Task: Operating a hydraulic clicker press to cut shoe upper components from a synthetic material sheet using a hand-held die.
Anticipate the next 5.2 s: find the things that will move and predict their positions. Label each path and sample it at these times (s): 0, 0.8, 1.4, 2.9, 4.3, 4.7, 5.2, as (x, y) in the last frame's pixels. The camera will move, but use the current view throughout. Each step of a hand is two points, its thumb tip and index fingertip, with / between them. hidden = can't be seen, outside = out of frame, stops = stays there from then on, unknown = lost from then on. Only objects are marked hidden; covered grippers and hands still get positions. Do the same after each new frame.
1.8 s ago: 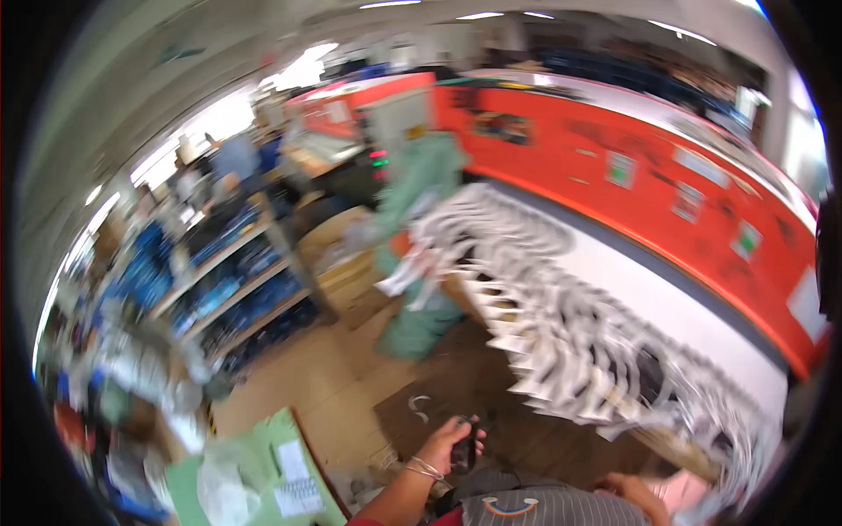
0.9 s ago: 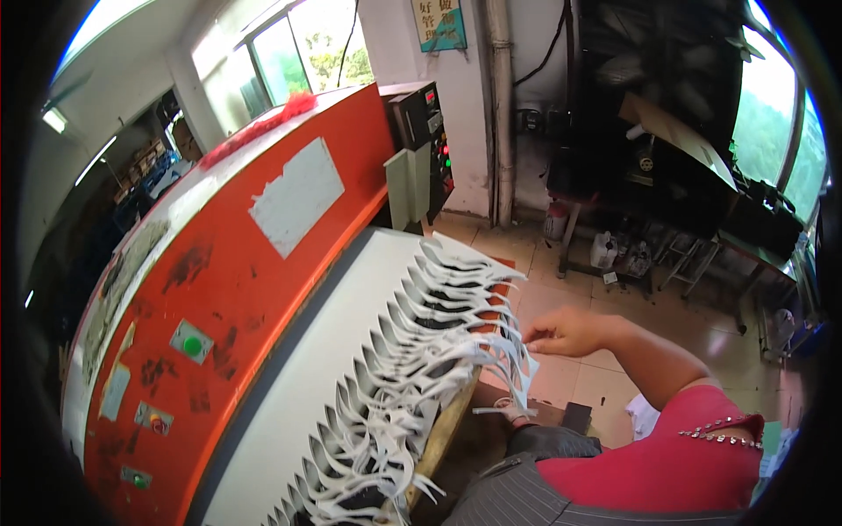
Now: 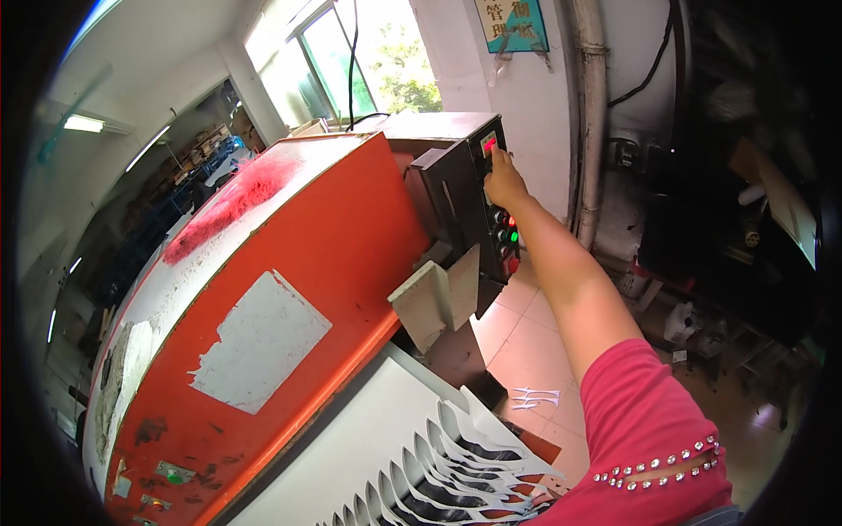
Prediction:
right hand: (488, 174)/(495, 143) (550, 150)/(546, 133) (158, 427)/(160, 365) unknown

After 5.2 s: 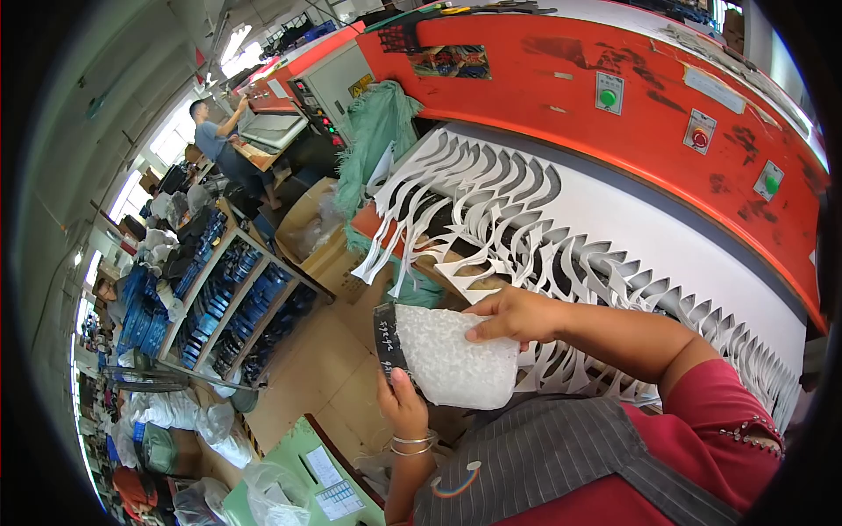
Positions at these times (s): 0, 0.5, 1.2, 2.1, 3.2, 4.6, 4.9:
curved black steel cutting die: (389, 345) (400, 345) (411, 368) (372, 375) (570, 198) (552, 178) (553, 176)
white wax block: (455, 358) (481, 391) (480, 329) (471, 420) (747, 73) hidden hidden
left hand: (392, 370)/(392, 352) (381, 355)/(397, 357) (382, 377)/(408, 368) (345, 374)/(364, 363) (552, 235)/(544, 196) (540, 214)/(537, 207) (540, 212)/(537, 208)
right hand: (467, 338)/(456, 326) (483, 378)/(469, 354) (495, 305)/(488, 299) (477, 412)/(454, 386) (768, 85)/(766, 72) (552, 218)/(566, 200) (552, 214)/(567, 198)

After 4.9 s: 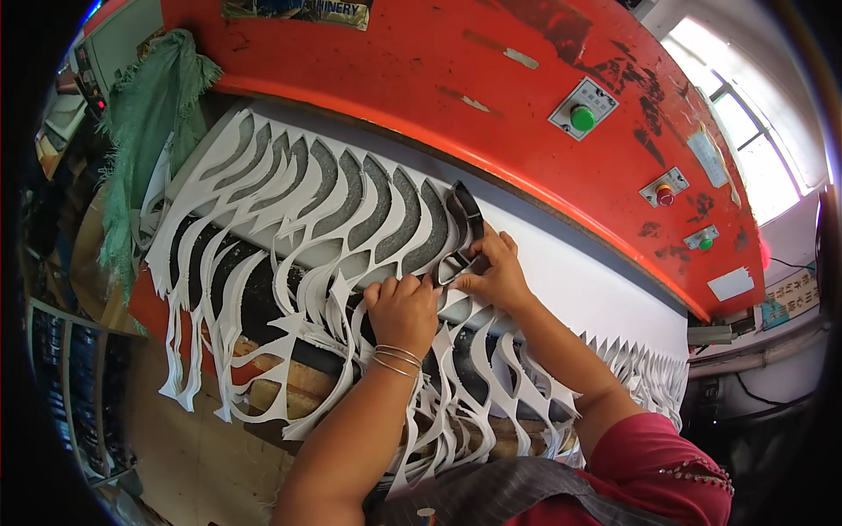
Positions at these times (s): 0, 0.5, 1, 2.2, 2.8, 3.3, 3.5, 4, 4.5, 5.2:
curved black steel cutting die: (463, 234) (471, 237) hidden hidden (522, 285) (503, 278) (503, 284) (500, 273) (650, 353) outside
white synthetic sheet with cutouts: (450, 300) (451, 304) (552, 319) (480, 373) (468, 357) (471, 343) stops
left hand: (434, 291)/(427, 284) (435, 289)/(426, 283) (529, 249)/(515, 235) (493, 480)/(457, 439) (492, 485)/(473, 447) (468, 470)/(470, 454) (464, 473)/(469, 459) (473, 339)/(450, 294) (583, 418)/(568, 341) outside
right hand: (450, 288)/(472, 257) (450, 289)/(469, 254) (752, 225)/(755, 210) (508, 488)/(504, 422) (541, 339)/(521, 311) (514, 286)/(492, 285) (528, 289)/(502, 285) (516, 295)/(495, 282) (665, 359)/(641, 311) (540, 516)/(517, 496)

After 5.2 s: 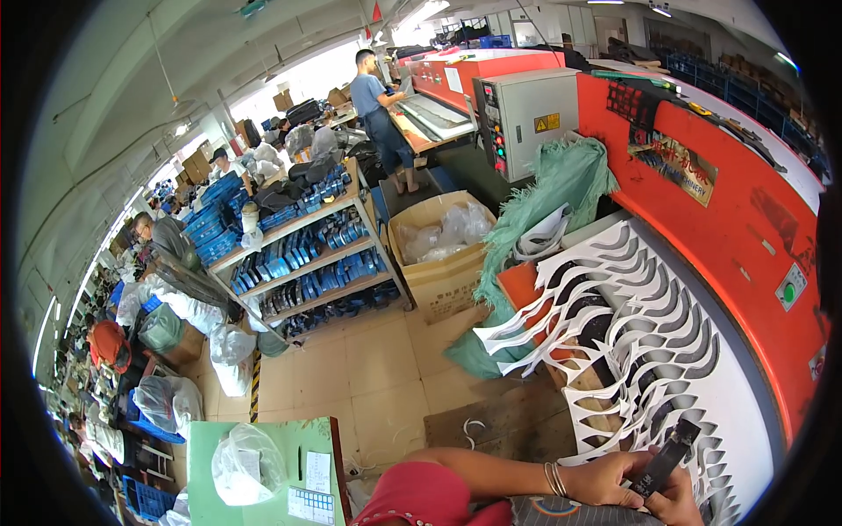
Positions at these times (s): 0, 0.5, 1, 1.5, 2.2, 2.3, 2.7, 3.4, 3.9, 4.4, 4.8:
curved black steel cutting die: (664, 460) (662, 473) (654, 466) (648, 429) (630, 453) (631, 450) (616, 458) (691, 453) (739, 386) (729, 361) (715, 340)
stack of curved white cut pieces: hidden hidden hidden hidden (607, 475) (605, 472) (596, 484) (495, 433) (613, 294) (614, 314) (614, 314)
left hand: (636, 508)/(665, 475) (628, 519)/(663, 460) (633, 516)/(658, 463) (648, 461)/(651, 434) (605, 489)/(620, 463) (602, 490)/(624, 455) (585, 501)/(584, 488) (470, 463)/(460, 464) (614, 330)/(592, 318) (664, 347)/(668, 317) (678, 375)/(685, 352)
right hand: (646, 496)/(647, 472) (639, 496)/(641, 481) (625, 487)/(634, 474) (656, 460)/(647, 433) (639, 483)/(641, 470) (637, 481)/(641, 466) (626, 478)/(626, 473) (698, 472)/(687, 469) (731, 418)/(728, 406) (716, 393)/(715, 371) (703, 371)/(708, 344)

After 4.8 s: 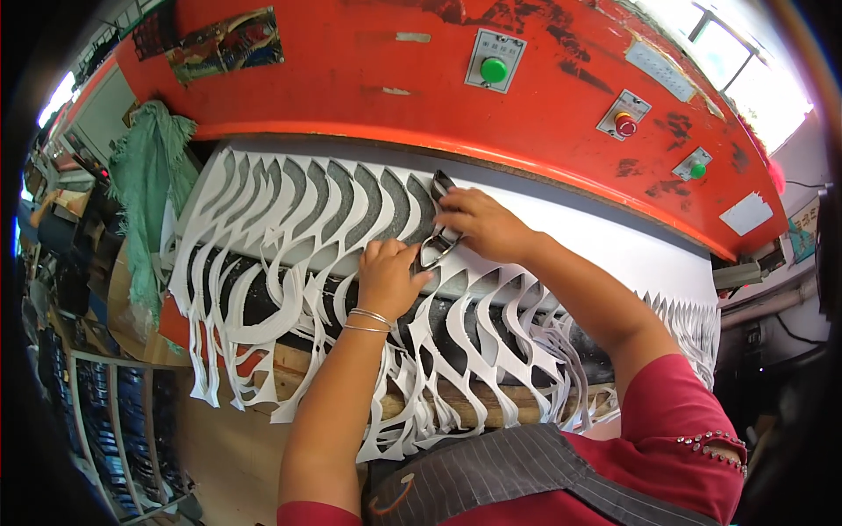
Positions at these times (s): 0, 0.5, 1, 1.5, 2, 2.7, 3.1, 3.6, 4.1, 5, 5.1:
curved black steel cutting die: (443, 221) (440, 217) (444, 214) hidden hidden hidden (458, 230) (463, 264) (492, 479) (410, 506) (414, 503)
white synthetic sheet with cutouts: (454, 270) (454, 270) (460, 274) (570, 326) (570, 326) (484, 304) (460, 282) stops
left hand: (430, 283)/(415, 250) (428, 277)/(419, 251) (429, 274)/(419, 248) (482, 209)/(472, 197) (510, 238)/(478, 260) (445, 409)/(424, 394) (435, 335)/(415, 309) (434, 315)/(423, 284) (514, 492)/(502, 443) (464, 524)/(450, 492) (464, 520)/(449, 489)
right hand: (465, 248)/(442, 218) (452, 264)/(468, 195) (453, 260)/(470, 191) (752, 220)/(756, 206) (745, 216)/(760, 208) (551, 396)/(554, 392) (536, 369)/(510, 317) (483, 283)/(465, 269) (509, 525)/(495, 446) (445, 496)/(428, 482) (442, 496)/(429, 482)

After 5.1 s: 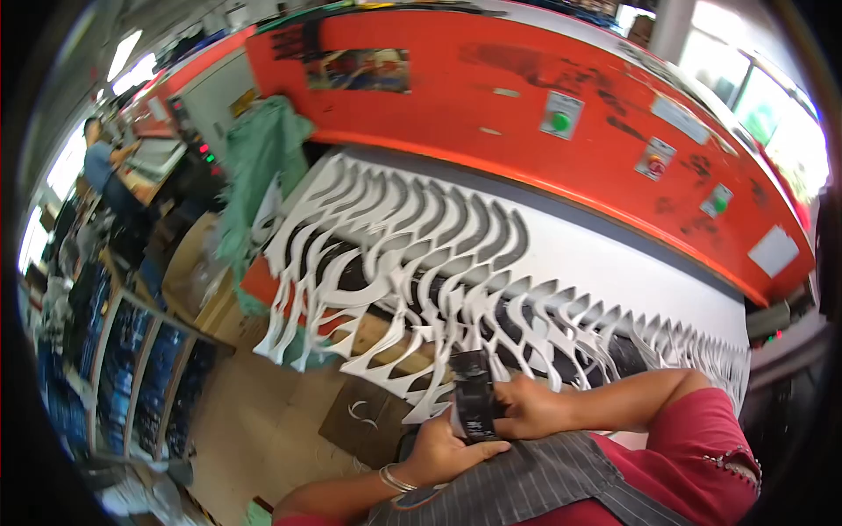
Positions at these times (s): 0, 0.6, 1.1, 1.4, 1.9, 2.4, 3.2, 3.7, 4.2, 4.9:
curved black steel cutting die: (475, 394) (495, 401) (481, 376) (480, 360) (550, 337) (621, 280) (536, 227) (537, 225) (543, 227) hidden
white synthetic sheet with cutouts: (500, 287) (500, 287) (500, 287) (500, 287) (500, 287) (500, 287) (500, 287) (500, 287) (532, 277) (594, 239)
stack of curved white cut pieces: hidden hidden (469, 397) (473, 379) (515, 386) (326, 282) (381, 219) stops
left hand: (503, 449)/(496, 417) (499, 451)/(488, 413) (493, 423)/(478, 396) (471, 404)/(456, 370) (486, 419)/(496, 387) (314, 316)/(293, 310) (524, 276)/(517, 247) (521, 270)/(517, 248) (523, 270)/(518, 248) (592, 147)/(580, 153)
right hand: (486, 428)/(478, 412) (489, 437)/(481, 417) (481, 417)/(464, 409) (469, 415)/(463, 372) (523, 402)/(510, 363) (621, 302)/(623, 287) (541, 260)/(548, 216) (537, 264)/(553, 216) (543, 260)/(558, 215) (753, 197)/(767, 203)

